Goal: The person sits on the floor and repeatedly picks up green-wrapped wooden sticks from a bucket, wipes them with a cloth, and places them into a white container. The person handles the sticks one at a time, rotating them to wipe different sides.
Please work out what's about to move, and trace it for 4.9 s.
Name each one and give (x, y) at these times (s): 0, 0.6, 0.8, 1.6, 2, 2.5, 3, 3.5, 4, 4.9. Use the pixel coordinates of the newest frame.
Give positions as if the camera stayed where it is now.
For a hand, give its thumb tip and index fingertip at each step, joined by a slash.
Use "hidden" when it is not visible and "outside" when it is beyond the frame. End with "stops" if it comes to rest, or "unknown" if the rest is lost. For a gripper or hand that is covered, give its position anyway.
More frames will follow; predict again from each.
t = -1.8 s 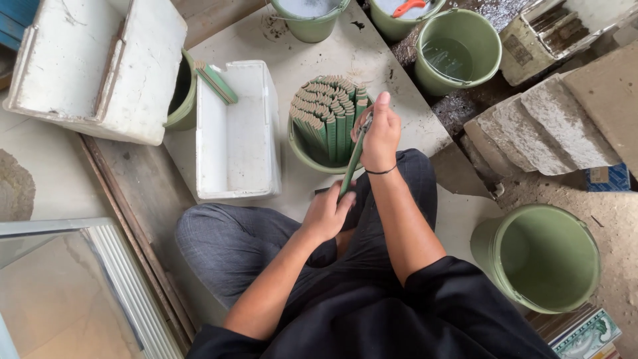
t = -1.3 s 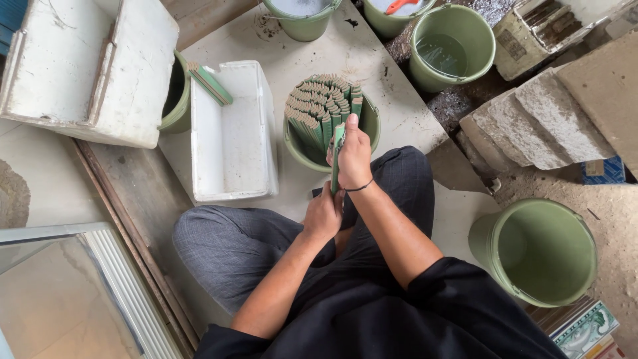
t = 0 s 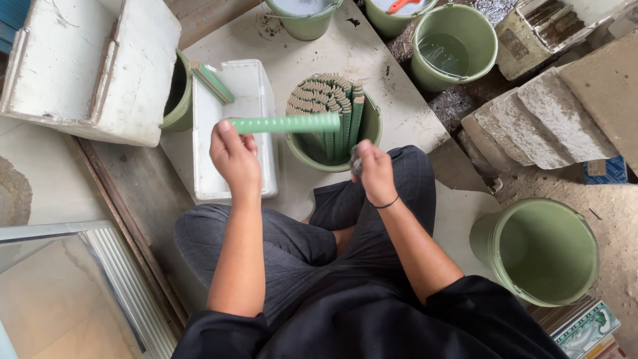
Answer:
gray wiping cloth: (357, 163) (349, 127) (350, 139) (362, 163) (333, 145) (335, 158) (383, 167) stops
green and tan stick: (282, 125) (352, 145) (337, 139) (310, 175) (320, 160) (295, 148) (208, 77) (217, 77) (212, 82) (212, 82)
left hand: (219, 123)/(243, 130) (335, 188)/(348, 191) (330, 182)/(343, 194) (279, 173)/(273, 176) (333, 188)/(335, 190) (263, 129)/(272, 135) (195, 77)/(199, 87) (212, 76)/(204, 66) (207, 81)/(207, 76) (320, 152)/(322, 124)
right hand: (364, 142)/(354, 158) (379, 114)/(351, 115) (332, 145)/(341, 123) (348, 184)/(349, 163) (314, 146)/(324, 138) (320, 160)/(327, 152) (371, 164)/(378, 161) stops

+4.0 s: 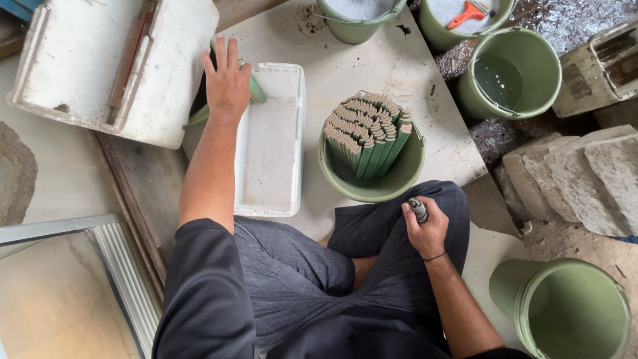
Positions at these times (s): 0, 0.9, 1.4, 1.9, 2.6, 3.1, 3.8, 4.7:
gray wiping cloth: (418, 209) (420, 214) (422, 215) (416, 190) (396, 177) (413, 169) (448, 152) (381, 191)
green and tan stick: hidden hidden hidden (373, 174) (384, 186) (403, 178) (382, 183) (389, 169)
left hand: (240, 85)/(241, 79) (354, 184)/(362, 156) (366, 180)/(372, 153) (366, 167)/(361, 161) (387, 171)/(385, 165) (390, 200)/(384, 191) (383, 216)/(366, 204) (380, 216)/(369, 205)
right hand: (405, 204)/(411, 204) (408, 208)/(415, 204) (408, 208)/(416, 204) (432, 178)/(421, 173) (411, 169)/(403, 159) (452, 147)/(417, 166) (489, 145)/(459, 136) (410, 161)/(374, 182)

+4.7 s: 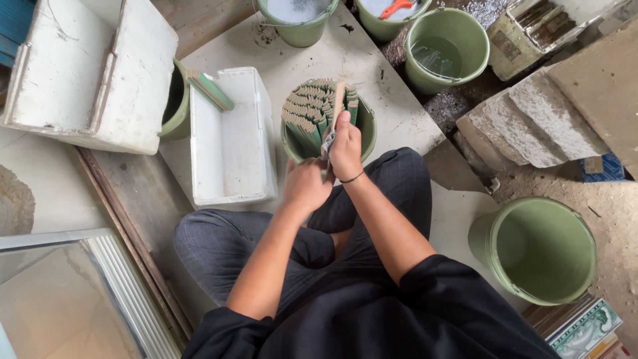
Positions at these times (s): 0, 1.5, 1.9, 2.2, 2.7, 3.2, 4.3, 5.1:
gray wiping cloth: (329, 146) (360, 130) (346, 134) (325, 145) (329, 157) (332, 169) (339, 149) (348, 145)
green and tan stick: (334, 128) (319, 147) (345, 145) (329, 154) (306, 150) (289, 142) (331, 169) (334, 156)
left hand: (336, 172)/(328, 167) (314, 156)/(303, 159) (339, 169)/(335, 159) (332, 178)/(328, 185) (318, 154)/(319, 134) (284, 134)/(303, 135) (336, 170)/(331, 142) (335, 182)/(336, 178)
right hand: (346, 112)/(322, 140) (382, 106)/(363, 127) (369, 107)/(345, 127) (343, 120)/(322, 135) (322, 146)/(320, 161) (325, 158)/(322, 166) (342, 126)/(334, 117) (332, 135)/(327, 140)

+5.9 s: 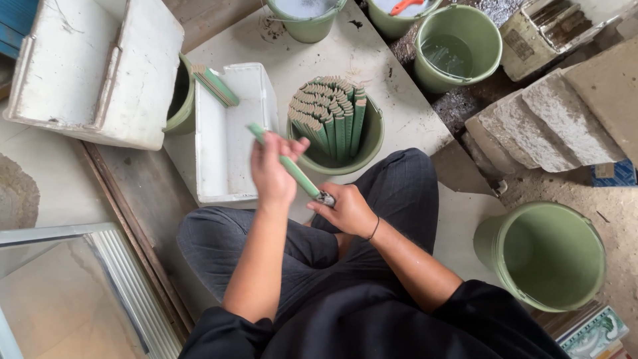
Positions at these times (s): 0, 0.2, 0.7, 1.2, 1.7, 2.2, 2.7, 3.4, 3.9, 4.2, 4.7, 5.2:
gray wiping cloth: (325, 198) (345, 181) (382, 151) (347, 171) (335, 177) (393, 160) (390, 161) (391, 161) stops
green and tan stick: (288, 165) (298, 151) (330, 151) (327, 160) (286, 154) (204, 74) (214, 78) (222, 85) (212, 88) stops
left hand: (266, 132)/(278, 143) (278, 135)/(245, 126) (323, 165)/(324, 144) (336, 162)/(331, 143) (264, 136)/(264, 127) (204, 69)/(203, 62) (193, 74)/(206, 74) (209, 79)/(212, 80) (205, 84)/(222, 69) (222, 73)/(239, 65) (319, 136)/(326, 118) (360, 125)/(360, 98)
right hand: (311, 202)/(316, 196) (332, 177)/(332, 167) (364, 149)/(372, 133) (336, 164)/(325, 162) (319, 181)/(321, 168) (381, 154)/(384, 149) (378, 156)/(381, 150) (378, 158)/(382, 151) stops

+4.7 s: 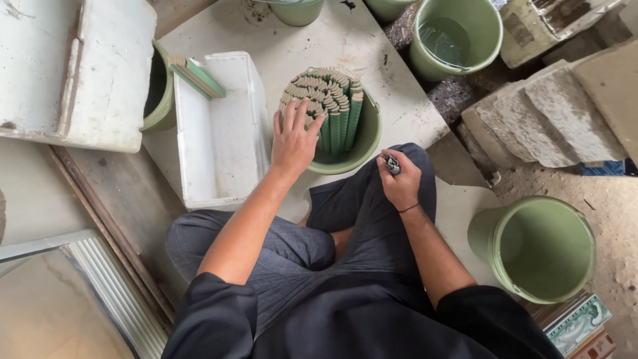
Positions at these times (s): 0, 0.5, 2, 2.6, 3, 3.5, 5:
gray wiping cloth: (392, 164) (394, 168) (357, 129) (331, 151) (322, 170) (311, 192) hidden
green and tan stick: hidden hidden (346, 153) (337, 139) (320, 185) (296, 164) (339, 168)
left hand: (315, 136)/(322, 118) (357, 124)/(358, 95) (342, 175)/(338, 168) (331, 174)/(324, 162) (309, 156)/(305, 157) (276, 143)/(280, 153) (343, 191)/(332, 161)
right hand: (380, 159)/(383, 151) (382, 161)/(384, 153) (389, 99)/(354, 112) (360, 111)/(326, 142) (324, 140)/(309, 168) (317, 157)/(319, 188) (349, 116)/(341, 149)

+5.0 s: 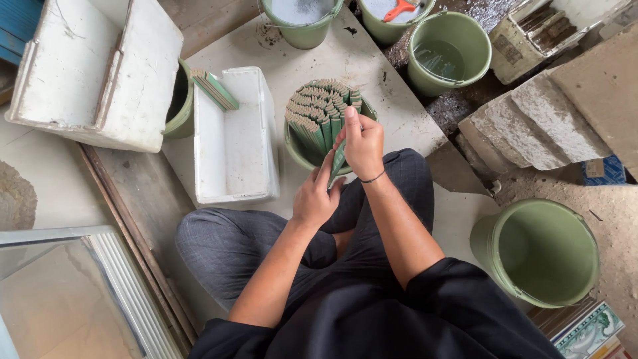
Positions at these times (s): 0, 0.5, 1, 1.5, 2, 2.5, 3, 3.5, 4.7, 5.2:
gray wiping cloth: hidden (346, 146) (330, 151) (341, 145) (312, 176) (311, 177) (330, 167) (347, 158) (358, 145) (376, 141)
green and tan stick: (339, 157) (344, 155) (332, 146) (342, 155) (301, 156) (291, 156) (305, 155) (284, 148) (330, 158) (328, 183)
left hand: (343, 179)/(333, 151) (342, 178)/(340, 165) (335, 183)/(327, 178) (349, 192)/(340, 182) (276, 126)/(300, 136) (256, 127)/(286, 133) (281, 138)/(306, 143) (265, 133)/(287, 139) (336, 161)/(329, 160) (329, 171)/(330, 176)
right hand: (347, 107)/(340, 138) (368, 111)/(343, 135) (345, 126)/(324, 147) (362, 113)/(337, 140) (318, 156)/(312, 175) (309, 156)/(313, 176) (315, 144)/(316, 171) (365, 136)/(342, 154) (375, 131)/(355, 125) (402, 116)/(376, 133)

